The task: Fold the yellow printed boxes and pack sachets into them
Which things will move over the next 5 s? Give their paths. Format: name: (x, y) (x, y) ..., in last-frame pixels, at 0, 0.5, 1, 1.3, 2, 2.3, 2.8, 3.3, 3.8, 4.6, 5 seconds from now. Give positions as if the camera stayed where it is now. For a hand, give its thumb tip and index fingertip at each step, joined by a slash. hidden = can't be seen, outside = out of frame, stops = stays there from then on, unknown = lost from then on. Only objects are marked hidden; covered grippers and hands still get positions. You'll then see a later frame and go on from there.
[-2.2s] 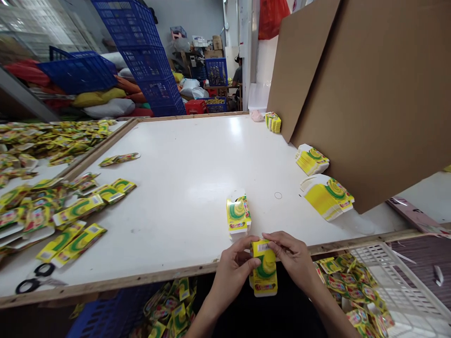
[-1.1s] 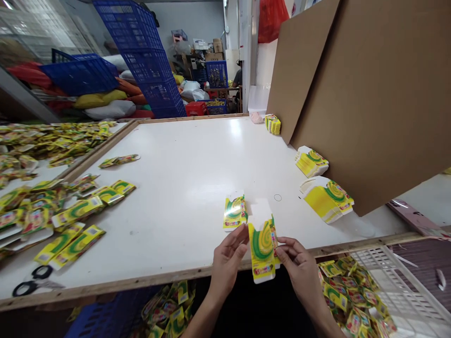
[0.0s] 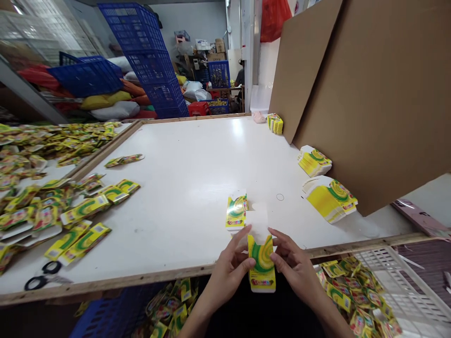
yellow printed box: (261, 262) (266, 273) (264, 262) (263, 260) (283, 277) (342, 313) hidden hidden hidden hidden hidden
yellow printed box: (236, 210) (236, 210) (236, 210) (236, 210) (236, 210) (239, 213) (242, 214) (248, 235) (248, 251) (257, 248) (260, 271)
left hand: (257, 260)/(251, 229) (263, 272)/(261, 238) (263, 262)/(262, 233) (261, 260)/(261, 235) (277, 273)/(274, 248) (241, 234)/(240, 212) (247, 236)/(254, 232) (237, 236)/(243, 220) (238, 255)/(255, 231) (253, 251)/(245, 220) (259, 268)/(253, 242)
right hand: (273, 253)/(268, 232) (280, 244)/(268, 234) (268, 254)/(266, 237) (268, 250)/(266, 234) (291, 255)/(289, 257) (319, 273)/(314, 264) (256, 223)/(256, 224) (263, 239)/(263, 236) (260, 247)/(258, 246) (267, 245)/(266, 223) (265, 245)/(263, 253)

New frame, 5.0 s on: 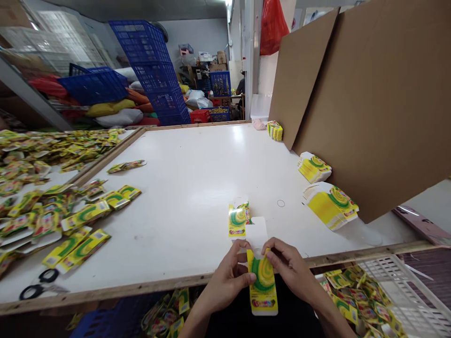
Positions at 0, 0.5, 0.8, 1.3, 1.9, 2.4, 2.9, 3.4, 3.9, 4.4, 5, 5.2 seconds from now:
yellow printed box: (262, 279) (260, 265) (262, 267) (272, 278) hidden hidden hidden hidden hidden hidden hidden hidden
yellow printed box: (238, 219) (238, 219) (238, 219) (238, 219) (241, 217) (275, 250) (270, 265) (272, 266) (274, 282) (271, 268) (271, 277) (279, 283)
left hand: (261, 276)/(254, 249) (258, 265)/(259, 240) (261, 268)/(261, 239) (272, 276)/(272, 251) (240, 232)/(244, 231) (256, 252)/(258, 233) (262, 255)/(271, 247) (264, 263)/(257, 233) (269, 278)/(265, 245) (266, 271)/(268, 244) (266, 272)/(265, 248) (274, 275)/(274, 253)
right hand: (267, 252)/(264, 260) (270, 254)/(262, 242) (265, 256)/(263, 242) (274, 252)/(268, 250) (288, 266)/(290, 277) (287, 255)/(284, 250) (273, 262)/(269, 258) (277, 259)/(276, 236) (281, 255)/(272, 241) (274, 263)/(271, 248) (279, 255)/(272, 252) (289, 259)/(285, 261)

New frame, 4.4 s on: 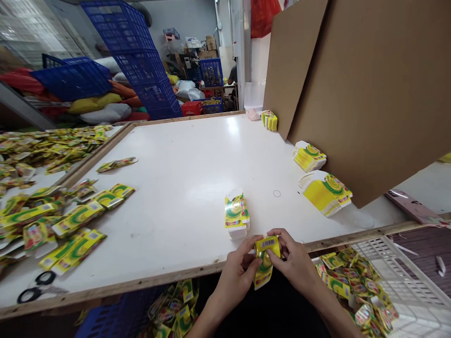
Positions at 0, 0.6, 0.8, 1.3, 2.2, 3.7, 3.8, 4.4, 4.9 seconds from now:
yellow printed box: (265, 259) (265, 269) (273, 274) hidden hidden hidden hidden hidden hidden
yellow printed box: (236, 210) (236, 210) (236, 210) (237, 211) (262, 263) (269, 280) (270, 275) (267, 258) (265, 258)
left hand: (262, 260)/(264, 235) (262, 262)/(261, 239) (269, 264)/(270, 243) (236, 226)/(241, 222) (258, 262)/(267, 240) (269, 281)/(263, 253) (270, 274)/(261, 246) (264, 260)/(265, 233) (262, 257)/(261, 232)
right hand: (270, 252)/(266, 238) (274, 245)/(268, 242) (284, 248)/(280, 249) (281, 249)/(281, 256) (271, 252)/(267, 246) (275, 249)/(271, 259) (277, 244)/(269, 232) (270, 248)/(270, 235) (271, 242)/(268, 233)

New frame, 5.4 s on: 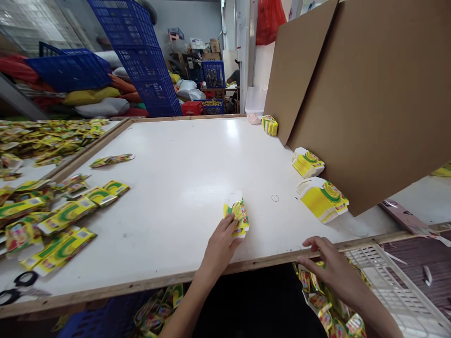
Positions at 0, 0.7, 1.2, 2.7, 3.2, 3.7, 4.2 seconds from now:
yellow printed box: (237, 216) (258, 257) (256, 261) (262, 262) (260, 261) (266, 266) (286, 278)
left hand: (242, 236)/(242, 217) (247, 251)/(258, 233) (254, 257)/(261, 241) (260, 265)/(261, 241) (258, 263)/(260, 238) (264, 265)/(262, 239) (273, 270)/(273, 244)
right hand: (303, 255)/(305, 248) (270, 249)/(268, 244) (263, 256)/(260, 251) (267, 254)/(261, 240) (263, 253)/(263, 238) (276, 247)/(272, 239) (286, 257)/(289, 263)

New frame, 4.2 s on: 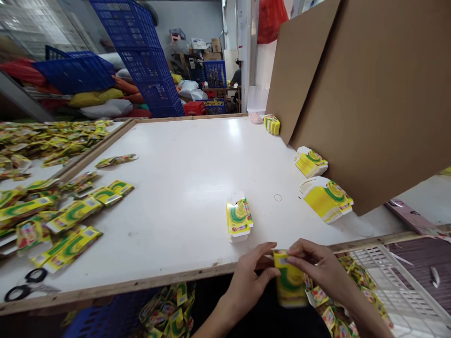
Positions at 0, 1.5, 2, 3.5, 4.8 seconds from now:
yellow printed box: (240, 216) (263, 265) (264, 259) (263, 263) hidden
yellow printed box: hidden (236, 215) (236, 215) (236, 215) (260, 259)
left hand: (276, 269)/(275, 244) (259, 259)/(266, 244) (260, 255)/(249, 227) (260, 259)/(260, 238) (247, 249)/(254, 231)
right hand: (289, 257)/(292, 263) (269, 260)/(266, 251) (272, 253)/(272, 232) (270, 251)/(266, 238) (274, 253)/(271, 246)

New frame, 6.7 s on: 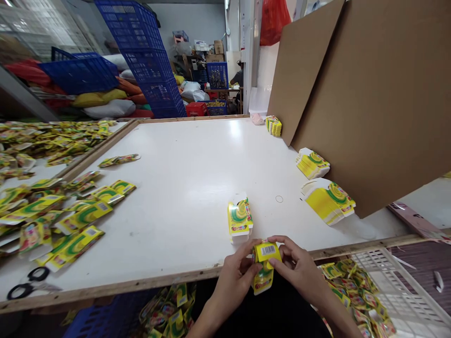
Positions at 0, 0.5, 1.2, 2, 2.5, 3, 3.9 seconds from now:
yellow printed box: (240, 216) (240, 216) (239, 217) (258, 266) (262, 263) (269, 282) (264, 264)
left hand: (263, 266)/(263, 243) (263, 264)/(262, 239) (242, 232)/(246, 224) (252, 265)/(269, 246) (258, 250)/(264, 243) (266, 282)/(263, 255) (261, 267)/(262, 238)
right hand: (271, 256)/(267, 243) (271, 254)/(269, 240) (300, 256)/(300, 260) (268, 259)/(268, 259) (266, 257)/(268, 264) (276, 254)/(272, 257) (267, 260)/(266, 240)

